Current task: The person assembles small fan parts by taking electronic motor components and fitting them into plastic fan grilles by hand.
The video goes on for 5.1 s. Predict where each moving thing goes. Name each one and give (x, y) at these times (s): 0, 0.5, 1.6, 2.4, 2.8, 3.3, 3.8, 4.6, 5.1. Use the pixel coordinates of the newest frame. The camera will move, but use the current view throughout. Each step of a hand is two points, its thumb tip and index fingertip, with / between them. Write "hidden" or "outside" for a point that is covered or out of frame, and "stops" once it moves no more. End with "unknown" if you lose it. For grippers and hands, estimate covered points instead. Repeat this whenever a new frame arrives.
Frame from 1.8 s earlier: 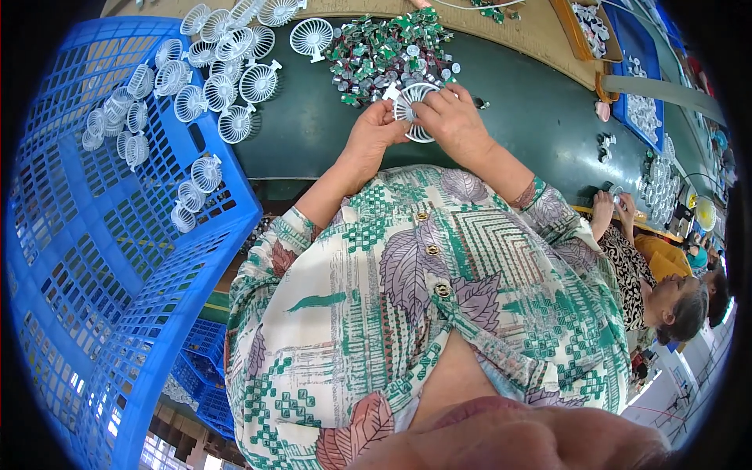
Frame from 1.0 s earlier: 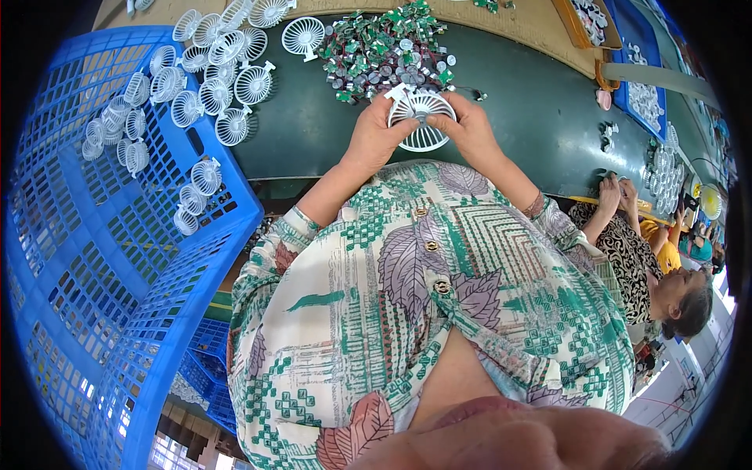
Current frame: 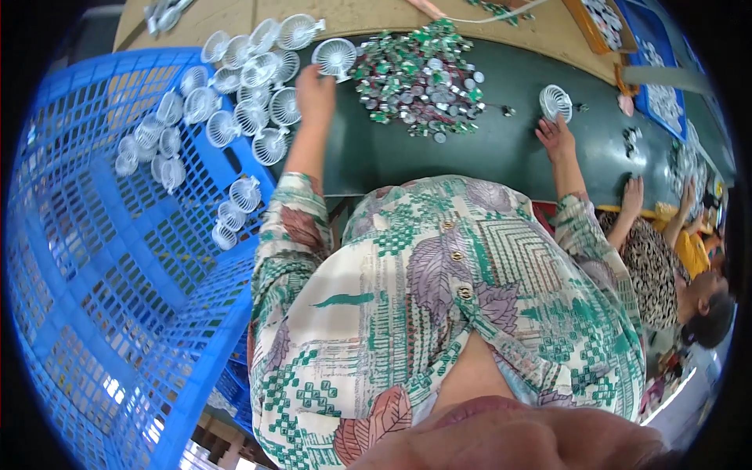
white plastic fan grille: (556, 103) (643, 196) (643, 196) (643, 196) (643, 196) hidden hidden hidden hidden
white plastic fan grille: (334, 56) (323, 71) (374, 160) (452, 170) (462, 156) (451, 153) (452, 150) (451, 135) (515, 90)
small motor with wired circuit board: (557, 106) (576, 116) hidden hidden hidden hidden hidden hidden hidden
small motor with wired circuit board: hidden hidden (520, 102) (524, 117) (523, 120) (446, 141) (448, 139) (447, 129) (518, 91)
left hand: (328, 76)/(317, 67) (313, 80)/(313, 75) (357, 169)/(357, 163) (404, 160)/(414, 148) (412, 146)/(425, 141) (425, 141)/(435, 136) (426, 132)/(437, 128) (444, 132)/(446, 128) (395, 115)/(394, 108)
right hand: (557, 114)/(549, 116) (502, 117)/(505, 106) (532, 108)/(534, 106) (522, 122)/(523, 114) (518, 124)/(525, 120) (454, 153)/(449, 137) (454, 152)/(450, 135) (455, 130)/(457, 117) (520, 97)/(521, 94)

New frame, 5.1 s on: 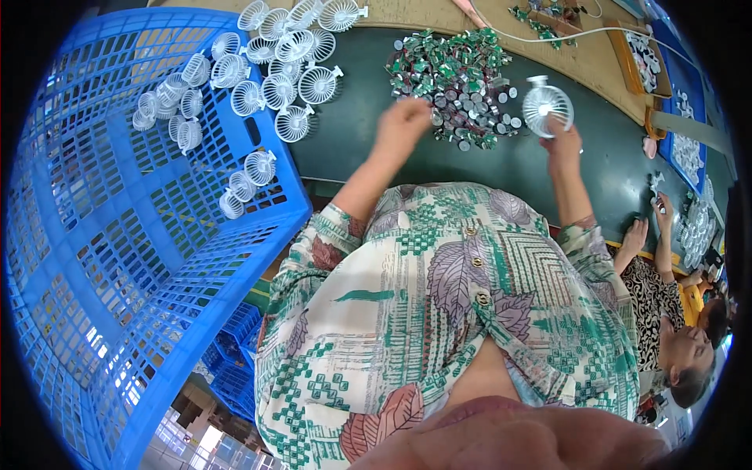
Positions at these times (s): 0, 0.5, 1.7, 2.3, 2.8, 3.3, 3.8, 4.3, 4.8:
white plastic fan grille: (548, 110) (643, 229) (643, 229) (643, 229) hidden hidden hidden hidden hidden
white plastic fan grille: (338, 14) (339, 12) (388, 134) (462, 143) (466, 129) (463, 130) (475, 136) (610, 145) (610, 145)
white plastic fan grille: hidden hidden (301, 48) (301, 48) (301, 48) (301, 48) (301, 48) (305, 42) (307, 78)
small motor with wired circuit board: (546, 112) (592, 125) hidden hidden hidden hidden hidden hidden hidden
small motor with wired circuit board: (576, 147) (576, 147) (538, 153) (462, 142) (463, 130) (461, 131) (475, 133) (610, 146) (610, 146)
left hand: (427, 114)/(426, 106) (340, 41)/(338, 26) (378, 128)/(378, 118) (450, 142)/(458, 128) (460, 138)/(460, 111) (462, 130)/(460, 113) (472, 136)/(470, 114) (299, 50)/(286, 41) (297, 83)/(292, 80)
right hand: (548, 118)/(549, 116) (582, 146)/(587, 146) (532, 151)/(541, 146) (473, 146)/(478, 134) (470, 139)/(468, 126) (474, 143)/(473, 126) (484, 134)/(485, 127) (588, 149)/(582, 147) (528, 155)/(533, 146)

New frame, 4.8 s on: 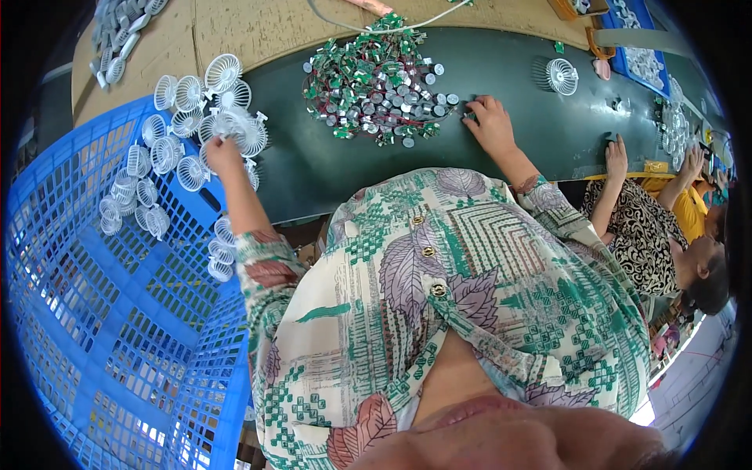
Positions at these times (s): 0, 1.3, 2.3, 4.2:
white plastic fan grille: (235, 129) (358, 145) (360, 143) (523, 87)
small motor with wired circuit board: hidden (436, 65) (381, 128) (530, 87)
left hand: (233, 134)/(228, 133) (348, 148)/(348, 141) (380, 130)/(367, 117) (213, 257)/(217, 258)
right hand: (472, 117)/(474, 105) (439, 75)/(444, 67) (386, 137)/(391, 126) (532, 86)/(531, 89)

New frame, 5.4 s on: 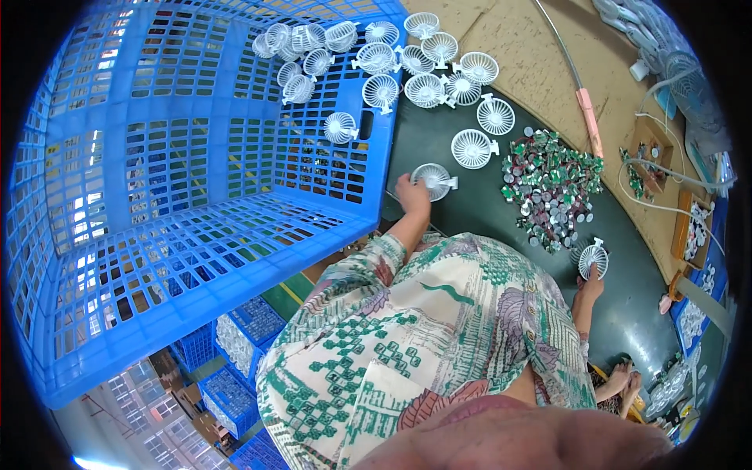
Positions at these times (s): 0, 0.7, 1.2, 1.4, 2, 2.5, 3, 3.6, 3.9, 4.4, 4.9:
white plastic fan grille: (431, 181) (480, 214) stops
white plastic fan grille: (341, 127) (341, 127) (341, 127) (341, 127) (341, 127) (341, 127) (341, 127) (341, 127) (341, 127) (341, 127) (357, 141)
bunch of white fan grilles: (300, 39) (300, 39) (290, 51) (296, 53) (375, 53) (378, 58) (449, 68) (452, 89) stops
white plastic fan grille: (298, 88) (298, 88) (298, 88) (298, 88) (298, 88) (298, 88) (298, 88) (301, 110) (361, 94) (396, 109) (396, 109)
white plastic fan grille: (317, 62) (317, 62) (317, 62) (317, 62) (317, 62) (317, 62) (317, 62) (317, 62) (376, 63) (416, 67) hidden
left hand: (419, 180)/(408, 175) (270, 63)/(270, 69) (266, 54)/(269, 59) (279, 56)/(278, 55) (372, 68)/(370, 60) (302, 54)/(297, 54) (422, 67)/(427, 65) (300, 94)/(289, 99) (363, 81)/(351, 75) (348, 83)/(340, 74) (366, 133)/(337, 133)
right hand: (594, 263)/(593, 264) (598, 273)/(596, 277) (603, 282)/(599, 286) (606, 286)/(600, 293) (608, 287)/(601, 293) (609, 291)/(601, 298) (610, 292)/(603, 300) (608, 287)/(602, 295) (608, 284)/(602, 295) (604, 280)/(601, 290) (595, 273)/(593, 285)

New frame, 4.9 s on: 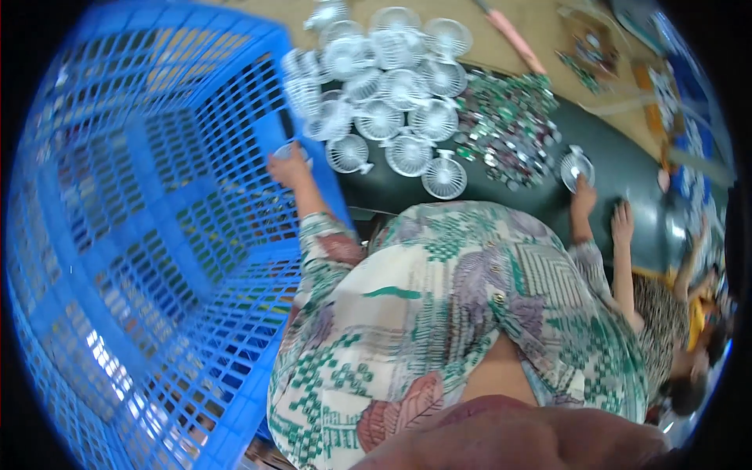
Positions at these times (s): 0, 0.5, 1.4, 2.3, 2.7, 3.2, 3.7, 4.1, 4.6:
white plastic fan grille: (577, 172) (629, 216) (629, 216) (629, 216) (629, 216) (629, 216) (629, 216) hidden hidden
white plastic fan grille: (444, 177) (444, 177) (481, 185) (466, 183) (476, 191) (498, 180) (500, 175) (499, 170) (530, 154)
white plastic fan grille: (290, 156) (377, 142) (426, 164) stops
small motor with wired circuit board: (577, 173) (591, 165) (591, 165) hidden hidden hidden hidden hidden hidden
small motor with wired circuit board: hidden hidden (554, 140) (547, 146) (547, 158) (519, 165) (497, 173) (496, 171) (528, 155)
left hand: (295, 142)/(269, 156) (337, 146)/(348, 126) (472, 170)/(479, 164) (452, 181)/(442, 174) (461, 183)/(462, 179) (480, 175)/(484, 173) (484, 164)/(488, 163) (478, 160)/(485, 160) (449, 161)/(451, 156)
right hand: (578, 173)/(580, 183) (582, 183)/(578, 186) (557, 135)/(554, 135) (547, 147)/(551, 143) (542, 164)/(548, 157) (516, 170)/(522, 162) (495, 184)/(497, 171) (503, 200)/(500, 172) (525, 177)/(527, 158)

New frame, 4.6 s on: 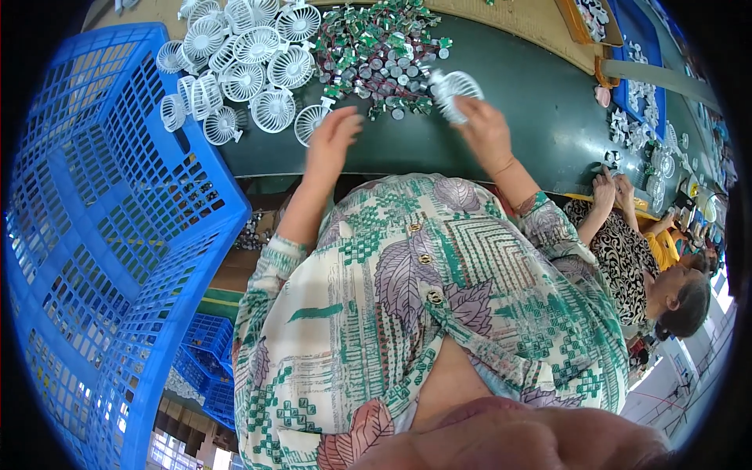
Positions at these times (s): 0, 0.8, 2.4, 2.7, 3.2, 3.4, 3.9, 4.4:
white plastic fan grille: (458, 95) (602, 170) (602, 170) (602, 170) (602, 170) (602, 170) (602, 170) hidden
white plastic fan grille: (313, 125) (332, 140) (381, 150) (389, 138) (406, 132) (405, 132) (404, 125) (486, 85)
small motor with wired circuit board: (457, 98) (539, 94) (539, 94) hidden hidden hidden hidden hidden
small motor with wired circuit board: hidden (487, 104) (473, 103) (471, 96) (404, 131) (402, 132) (402, 128) (485, 87)
left hand: (351, 120)/(355, 112) (319, 148)/(316, 135) (359, 149)/(366, 137) (364, 139)/(373, 130) (384, 126)/(392, 119) (383, 125)/(393, 118) (380, 118)/(392, 114) (327, 102)/(320, 90)
right hand: (456, 126)/(457, 102) (486, 78)/(484, 81) (468, 112)/(475, 102) (464, 100)/(473, 94) (411, 143)/(410, 131) (412, 143)/(409, 133) (422, 157)/(408, 128) (480, 108)/(484, 90)

